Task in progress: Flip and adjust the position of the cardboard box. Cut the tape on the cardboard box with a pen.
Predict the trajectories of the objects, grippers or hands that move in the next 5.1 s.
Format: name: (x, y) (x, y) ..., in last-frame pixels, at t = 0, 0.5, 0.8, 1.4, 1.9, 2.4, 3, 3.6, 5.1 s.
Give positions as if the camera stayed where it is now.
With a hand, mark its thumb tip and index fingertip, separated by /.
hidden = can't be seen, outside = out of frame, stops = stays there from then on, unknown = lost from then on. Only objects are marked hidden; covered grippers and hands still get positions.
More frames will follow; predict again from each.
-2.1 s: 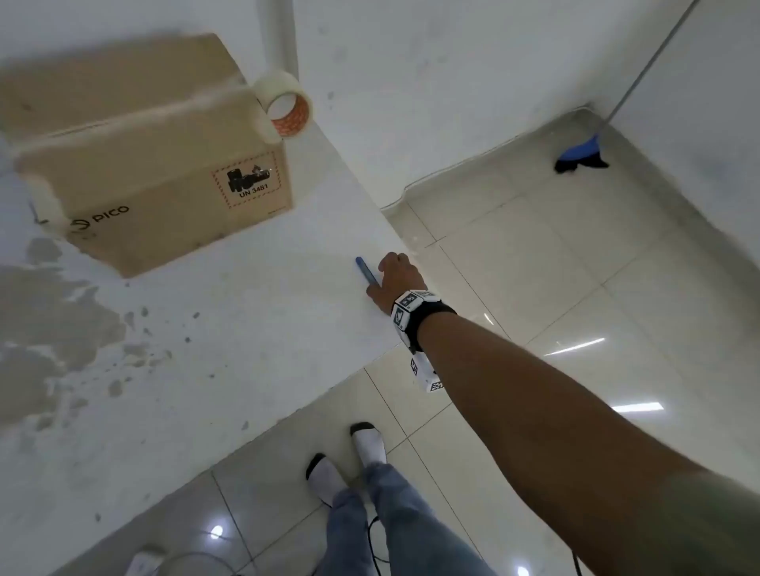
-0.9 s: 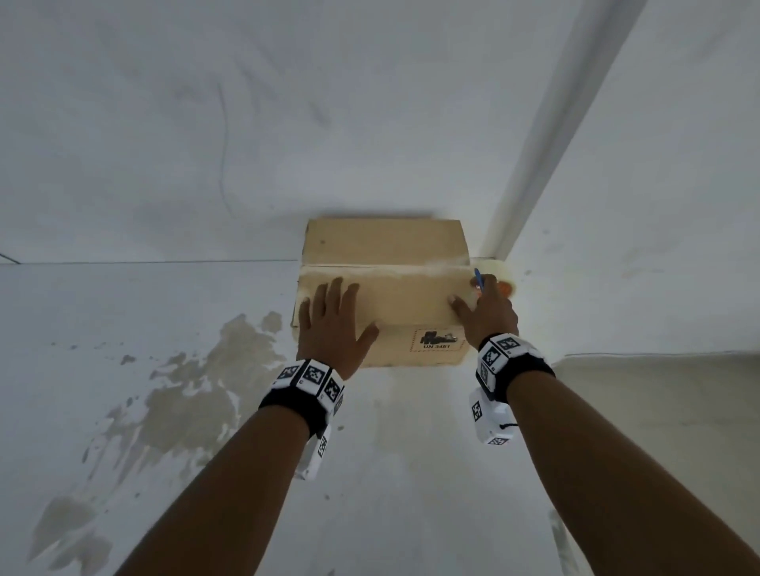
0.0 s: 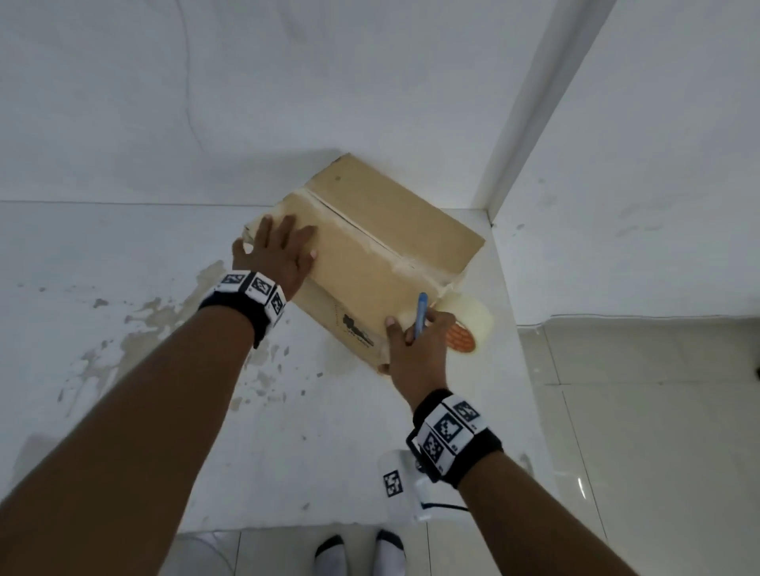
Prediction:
brown cardboard box: (366, 255) (357, 252) (362, 252) (374, 266) stops
roll of clear tape with orange core: (467, 323) (467, 323) (467, 323) (467, 323) (467, 323) (467, 323) (467, 323) (467, 323) (360, 424)
blue pen-style cutter: (420, 317) (482, 242) (481, 264) (460, 322) (432, 369) (362, 389) (383, 390) (403, 372) (394, 359)
left hand: (310, 251)/(309, 227) (446, 338)/(427, 282) (402, 355)/(416, 288) (321, 344)/(376, 287) (319, 344)/(367, 279) (320, 340)/(366, 278) (324, 345)/(365, 278) (318, 345)/(299, 273) (379, 351)/(388, 366)
right hand: (392, 319)/(418, 313) (459, 257)/(469, 238) (453, 275)/(469, 259) (417, 313)/(452, 312) (440, 335)/(423, 326) (366, 396)/(356, 348) (395, 373)/(375, 368) (414, 349)/(396, 361) (395, 338)/(397, 342)

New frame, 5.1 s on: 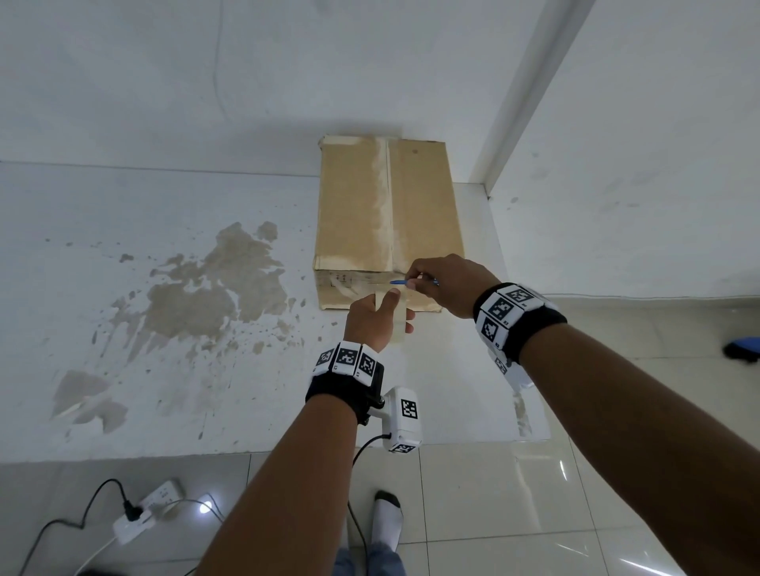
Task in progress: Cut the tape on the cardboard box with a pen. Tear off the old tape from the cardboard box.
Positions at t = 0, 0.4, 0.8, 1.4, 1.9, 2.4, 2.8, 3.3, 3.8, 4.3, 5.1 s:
roll of clear tape with orange core: (393, 318) (393, 318) (384, 331) (376, 336) (377, 337) (381, 342) (385, 350) (382, 348) (370, 344) (372, 339) (375, 333)
blue pen-style cutter: (413, 283) (414, 284) (436, 290) (392, 283) (416, 284) (489, 382) (485, 385) (482, 388) stops
left hand: (395, 289)/(402, 304) (396, 288)/(403, 304) (387, 303)/(397, 317) (377, 307)/(387, 322) (377, 308)/(385, 323) (383, 318)/(388, 329) (388, 329)/(391, 336) (381, 324)/(386, 333) (371, 316)/(379, 330) (374, 313)/(383, 324) (379, 309)/(387, 320)
right hand: (410, 276)/(410, 282) (417, 278)/(420, 285) (423, 288)/(429, 294) (404, 291)/(377, 266) (422, 300)/(401, 262) (480, 373)/(480, 369) (482, 376)/(483, 381) (438, 301)/(431, 296) (413, 278)/(401, 274) (411, 292)/(400, 272) (389, 282)/(398, 271)

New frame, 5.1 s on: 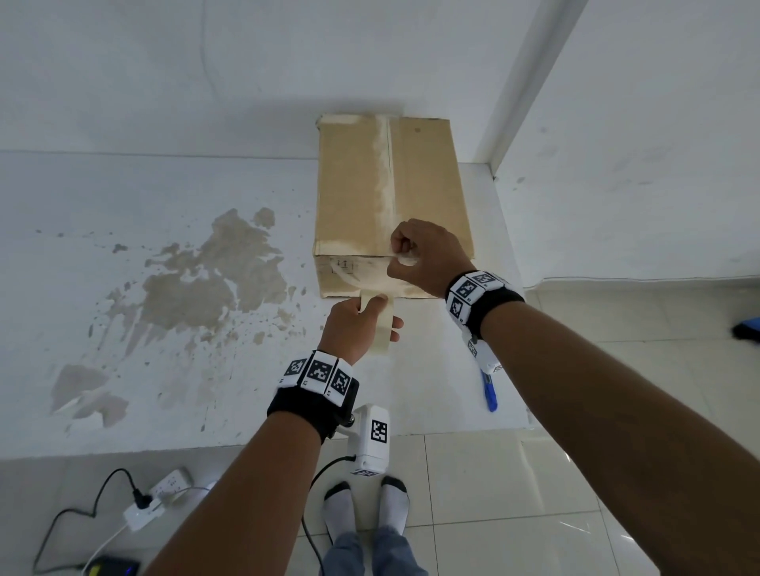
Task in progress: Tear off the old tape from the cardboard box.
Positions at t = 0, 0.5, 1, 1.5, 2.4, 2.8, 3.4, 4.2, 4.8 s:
right hand: (392, 267)/(401, 256) (383, 264)/(399, 253) (378, 267)/(400, 252) (377, 272)/(400, 252) (390, 268)/(405, 251) (380, 271)/(401, 248) (398, 274)/(403, 248) (375, 264)/(401, 249) (396, 271)/(404, 253)

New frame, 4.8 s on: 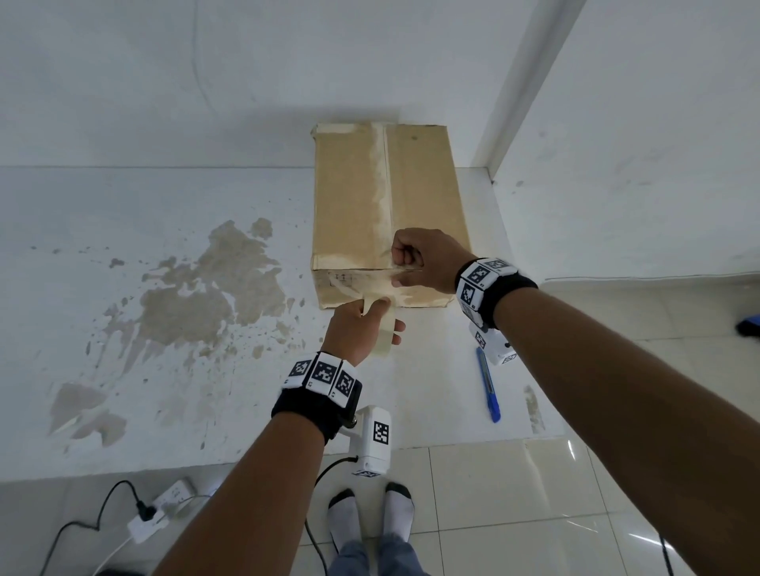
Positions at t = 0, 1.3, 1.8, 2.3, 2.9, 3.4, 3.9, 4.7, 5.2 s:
roll of clear tape with orange core: (381, 325) (375, 320) (354, 286) (344, 174) (336, 156) (343, 158) (338, 159) (312, 170) (313, 160)
left hand: (385, 296)/(393, 306) (377, 292)/(388, 304) (358, 259)/(368, 272) (348, 170)/(369, 168) (342, 134)/(361, 128) (335, 135)/(360, 131) (321, 120)/(357, 166) (304, 122)/(330, 172) (300, 108)/(330, 158)
right hand: (395, 283)/(403, 265) (390, 282)/(402, 264) (391, 237)/(392, 249) (349, 122)/(330, 85) (356, 78)/(322, 59) (343, 82)/(332, 87) (301, 23)/(335, 34) (285, 38)/(298, 65) (270, 38)/(285, 71)

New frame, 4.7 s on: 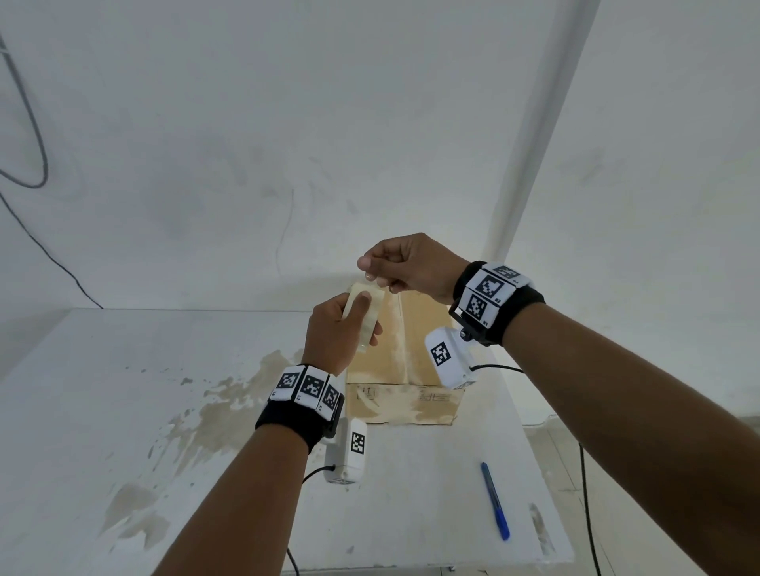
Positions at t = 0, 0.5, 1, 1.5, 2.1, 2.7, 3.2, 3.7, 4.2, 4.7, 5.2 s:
roll of clear tape with orange core: (365, 315) (366, 310) (366, 311) (365, 310) (369, 312) (363, 308) (366, 314) (369, 313) (376, 310) (382, 308) (384, 307)
left hand: (363, 292)/(373, 316) (362, 286)/(375, 309) (363, 279)/(377, 302) (359, 286)/(379, 296) (366, 288)/(380, 308) (361, 288)/(374, 309) (364, 291)/(376, 312) (366, 291)/(378, 309) (373, 289)/(383, 309) (381, 282)/(390, 305) (384, 283)/(392, 310)
right hand: (361, 261)/(363, 269) (356, 262)/(359, 272) (350, 277)/(357, 284) (347, 284)/(382, 267) (358, 279)/(360, 287) (369, 297)/(360, 269) (375, 269)/(365, 267) (374, 259)/(371, 268) (382, 260)/(380, 269) (378, 255)/(381, 265) (388, 252)/(386, 264)

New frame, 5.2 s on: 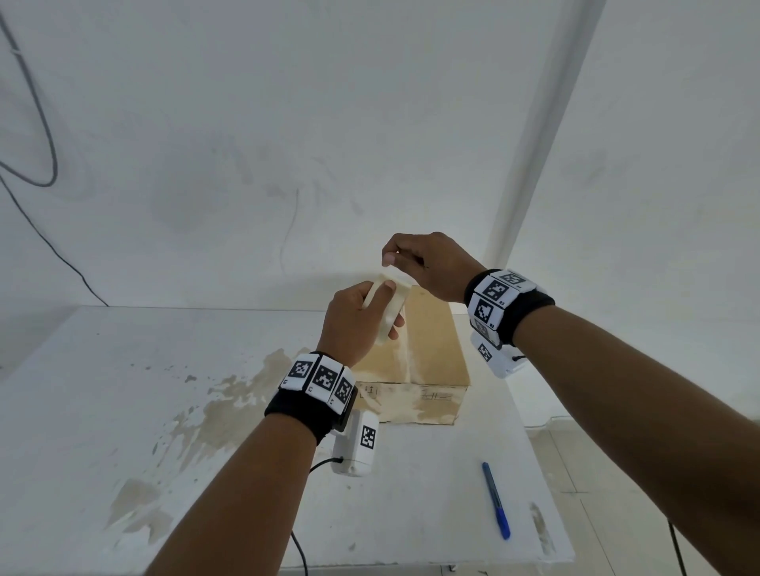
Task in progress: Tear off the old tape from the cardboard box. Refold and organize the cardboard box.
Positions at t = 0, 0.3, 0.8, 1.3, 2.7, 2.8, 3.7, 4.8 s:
brown cardboard box: (411, 360) (411, 360) (411, 360) (411, 360) (411, 360) (411, 360) (411, 360) (399, 338)
right hand: (392, 251)/(390, 263) (388, 251)/(410, 266) (385, 253)/(410, 270) (380, 256)/(427, 272) unknown

